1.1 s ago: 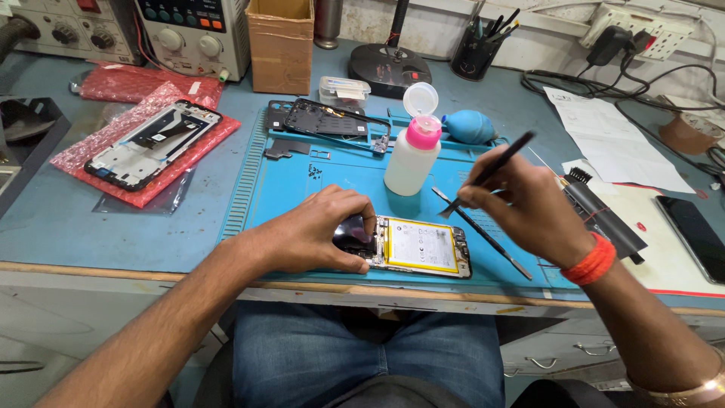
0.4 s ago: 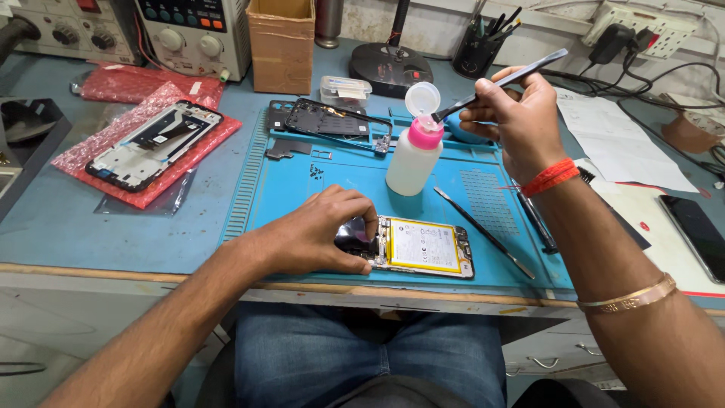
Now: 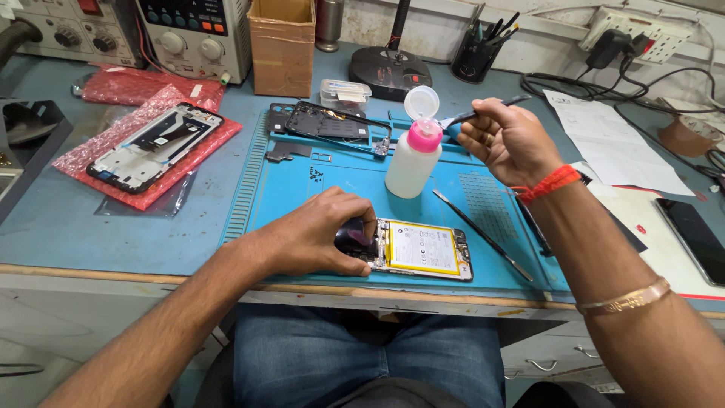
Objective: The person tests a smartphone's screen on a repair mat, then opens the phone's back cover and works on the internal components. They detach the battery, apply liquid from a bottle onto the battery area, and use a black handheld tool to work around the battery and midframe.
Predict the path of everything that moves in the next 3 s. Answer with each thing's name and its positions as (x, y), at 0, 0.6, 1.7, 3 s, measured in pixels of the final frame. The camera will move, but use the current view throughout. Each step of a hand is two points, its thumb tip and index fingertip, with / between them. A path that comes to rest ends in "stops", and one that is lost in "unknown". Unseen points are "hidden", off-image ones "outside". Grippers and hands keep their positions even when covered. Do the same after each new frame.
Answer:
black pry tool: (485, 110) (495, 203) (486, 219) (472, 245)
right hand: (478, 100)/(480, 108) (494, 201)/(492, 203) (470, 243)/(474, 227) (452, 268)/(456, 251)

